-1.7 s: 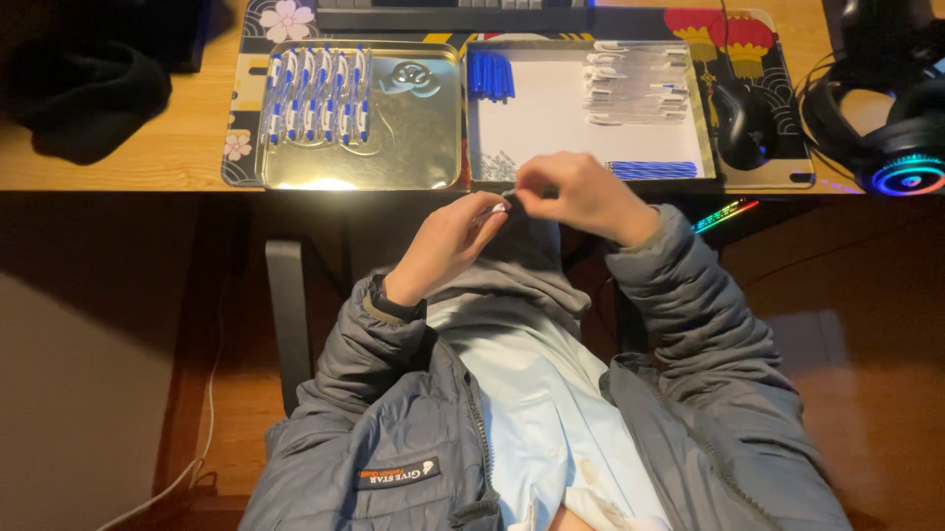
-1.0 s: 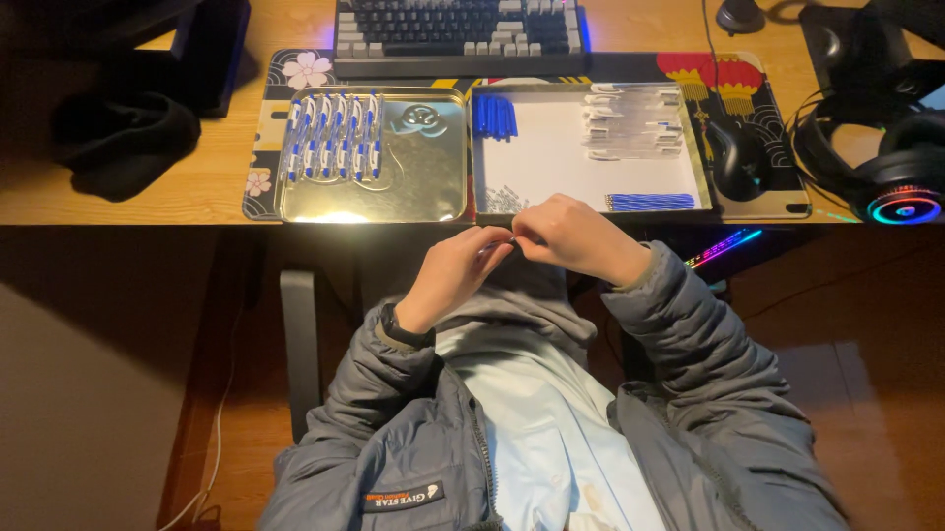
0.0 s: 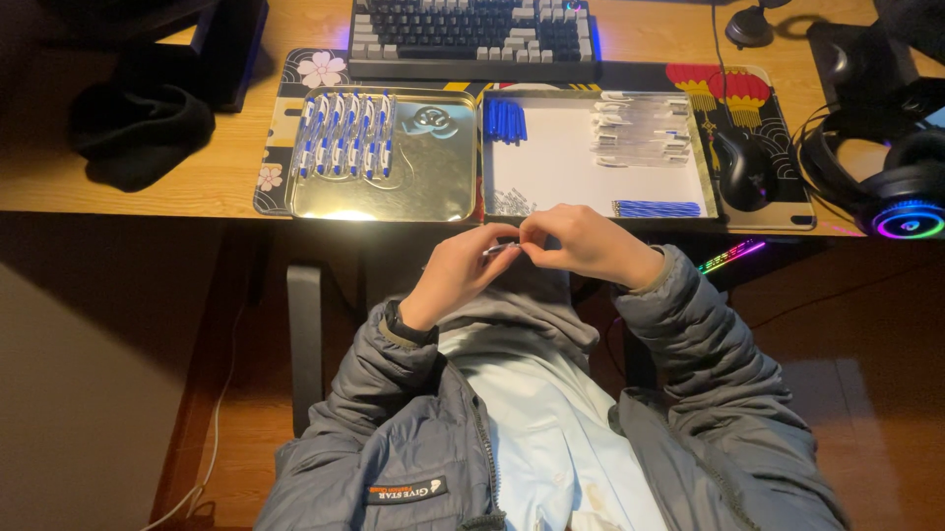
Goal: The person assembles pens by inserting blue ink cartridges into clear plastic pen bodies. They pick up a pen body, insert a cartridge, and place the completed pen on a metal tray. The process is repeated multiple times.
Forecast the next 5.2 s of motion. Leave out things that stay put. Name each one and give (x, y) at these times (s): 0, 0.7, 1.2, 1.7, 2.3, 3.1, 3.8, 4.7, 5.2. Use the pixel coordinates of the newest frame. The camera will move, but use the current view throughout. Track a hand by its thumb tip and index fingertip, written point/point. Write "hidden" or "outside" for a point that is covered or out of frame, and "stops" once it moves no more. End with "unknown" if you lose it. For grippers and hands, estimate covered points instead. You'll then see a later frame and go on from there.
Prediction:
clear pen body with white clip: (496, 249) (496, 250) (498, 249) (498, 249) (500, 254) (500, 250) (493, 252) (480, 241) (471, 233)
thin blue ink cartridge: hidden hidden hidden hidden (652, 214) (588, 213) (542, 241) (535, 224) hidden
left hand: (516, 251)/(520, 232) (516, 254)/(517, 236) (517, 255)/(518, 239) (514, 256)/(515, 240) (515, 256)/(518, 242) (516, 253)/(529, 234) (517, 251)/(518, 247) (504, 236)/(507, 230) (490, 229)/(484, 199)
right hand: (527, 247)/(523, 240) (526, 244)/(522, 237) (525, 246)/(519, 240) (618, 201)/(618, 192) (642, 211)/(643, 202) (599, 215)/(587, 205) (551, 242)/(543, 238) (578, 206)/(550, 227) (547, 122)/(530, 131)

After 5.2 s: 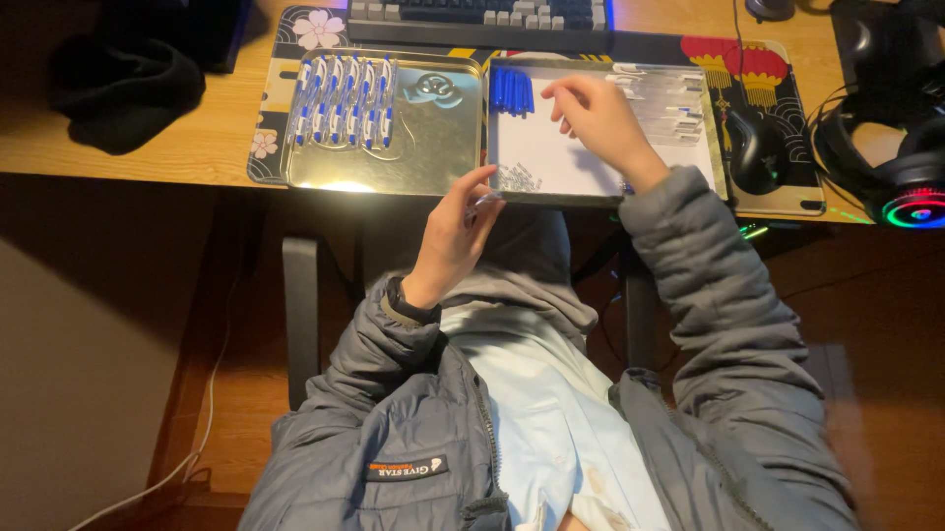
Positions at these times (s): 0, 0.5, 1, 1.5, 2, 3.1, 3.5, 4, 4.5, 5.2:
clear pen body with white clip: (478, 207) (486, 205) (488, 219) (495, 212) (492, 215) (476, 208) (474, 209) (477, 209) (470, 212) (469, 189)
short blue pen plunger: hidden (531, 96) (547, 128) (549, 156) (538, 161) (512, 183) (509, 184) (509, 188) (473, 165) (469, 176)
left hand: (497, 204)/(493, 171) (501, 209)/(502, 174) (505, 217)/(520, 201) (510, 216)/(525, 196) (516, 213)/(524, 199) (503, 200)/(504, 187) (500, 197)/(503, 186) (503, 201)/(502, 188) (473, 185)/(474, 150) (462, 178)/(475, 170)
right hand: (561, 92)/(542, 101) (544, 110)/(544, 114) (554, 121)/(556, 127) (560, 158)/(564, 152) (540, 167)/(532, 145) (518, 186)/(508, 169) (516, 185)/(508, 172) (509, 197)/(501, 182) (740, 85)/(732, 77) (739, 126)/(748, 111)

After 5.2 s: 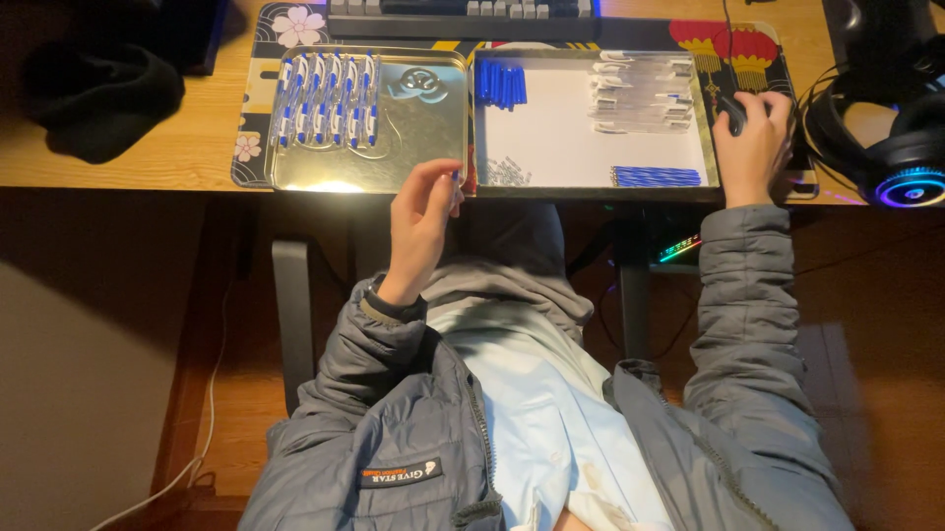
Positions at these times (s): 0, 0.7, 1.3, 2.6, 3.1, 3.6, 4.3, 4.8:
clear pen body with white clip: (455, 189) (462, 208) (460, 200) (441, 211) (462, 211) (451, 217) (379, 146) (402, 119)
short blue pen plunger: (455, 176) (426, 161) (422, 161) (423, 154) (426, 167) (429, 170) (360, 150) hidden
left hand: (447, 178)/(460, 170) (427, 170)/(424, 153) (421, 162)/(432, 146) (424, 165)/(425, 141) (423, 168)/(424, 161) (425, 176)/(446, 168) (375, 150)/(369, 139) (388, 142)/(392, 122)

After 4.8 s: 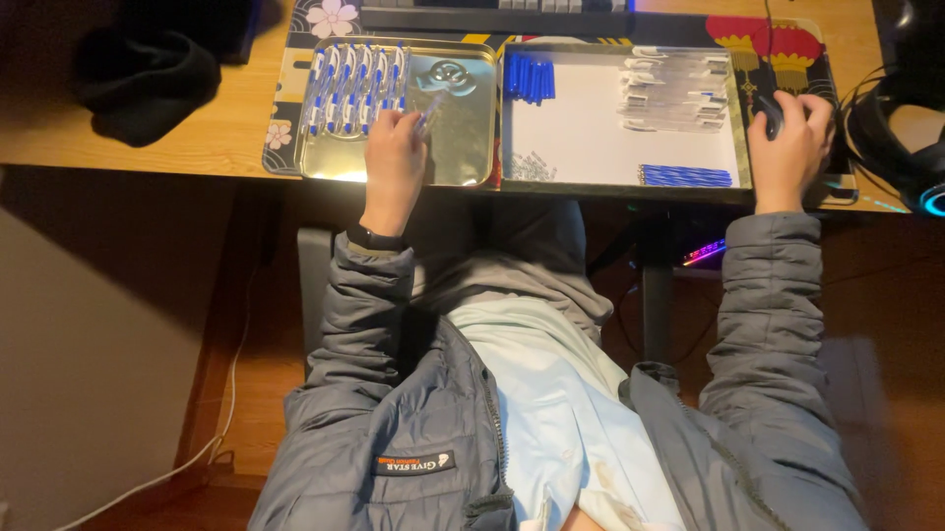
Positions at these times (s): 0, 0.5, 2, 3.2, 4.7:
clear pen body with white clip: (430, 112) (443, 104) (404, 90) (410, 102) (410, 102)
left hand: (414, 135)/(419, 115) (425, 132)/(430, 133) (399, 126)/(404, 128) (482, 190)/(485, 182) (485, 177)/(487, 184)
right hand: (765, 117)/(775, 96) (748, 118)/(751, 97) (759, 114)/(766, 98) (775, 121)/(796, 102) (768, 121)/(786, 107)

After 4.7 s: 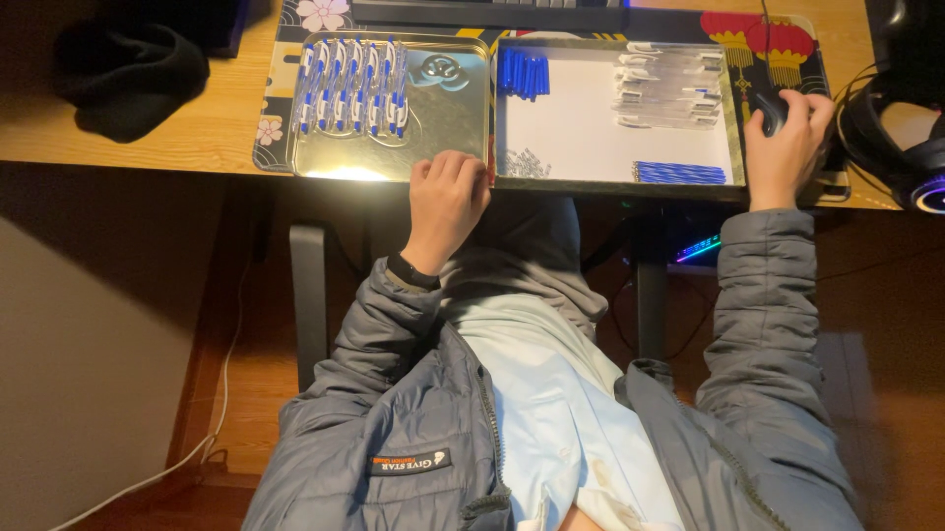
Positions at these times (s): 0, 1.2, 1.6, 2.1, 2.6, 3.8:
clear pen body with white clip: (666, 121) (666, 121) (654, 133) (571, 171) (521, 192) (533, 206)
left hand: (478, 170)/(480, 177) (484, 178)/(489, 144) (491, 184)/(490, 145) (529, 212)/(536, 188) (519, 201)/(528, 186) (526, 209)/(534, 203)
right hand: (761, 114)/(779, 99) (651, 141)/(655, 128) (640, 141)/(646, 130) (574, 184)/(566, 156) (551, 143)/(529, 136) (544, 149)/(546, 145)

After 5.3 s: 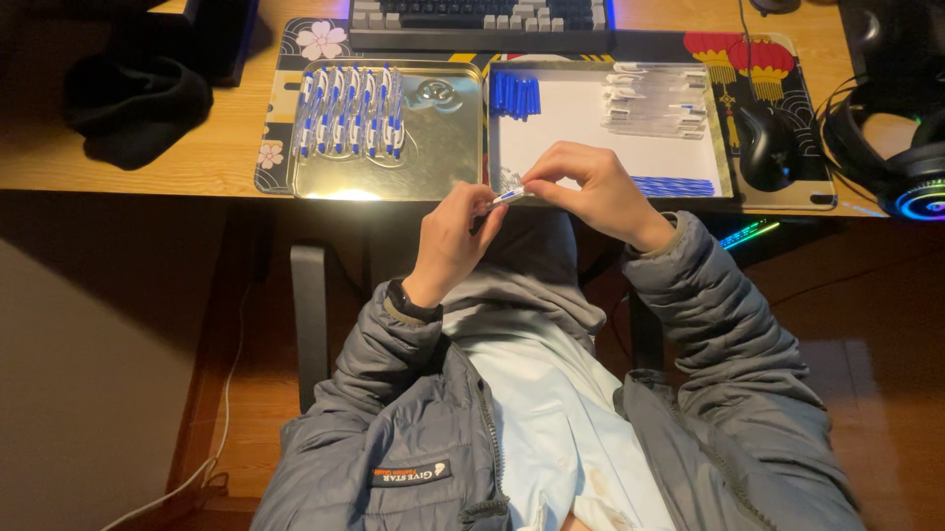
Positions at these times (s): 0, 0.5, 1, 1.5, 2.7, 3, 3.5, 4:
thin blue ink cartridge: hidden hidden hidden hidden (611, 144) (607, 151) (646, 157) (624, 149)
left hand: (504, 207)/(492, 200) (500, 206)/(488, 200) (501, 206)/(491, 198) (504, 211)/(495, 205) (500, 209)/(495, 202) (501, 209)/(499, 199) (498, 207)/(508, 189) (500, 209)/(502, 196)
right hand: (527, 185)/(520, 182) (528, 182)/(521, 178) (526, 186)/(517, 180) (597, 169)/(595, 158) (616, 153)/(604, 129) (615, 162)/(595, 155) (618, 164)/(611, 155) (595, 170)/(664, 119)

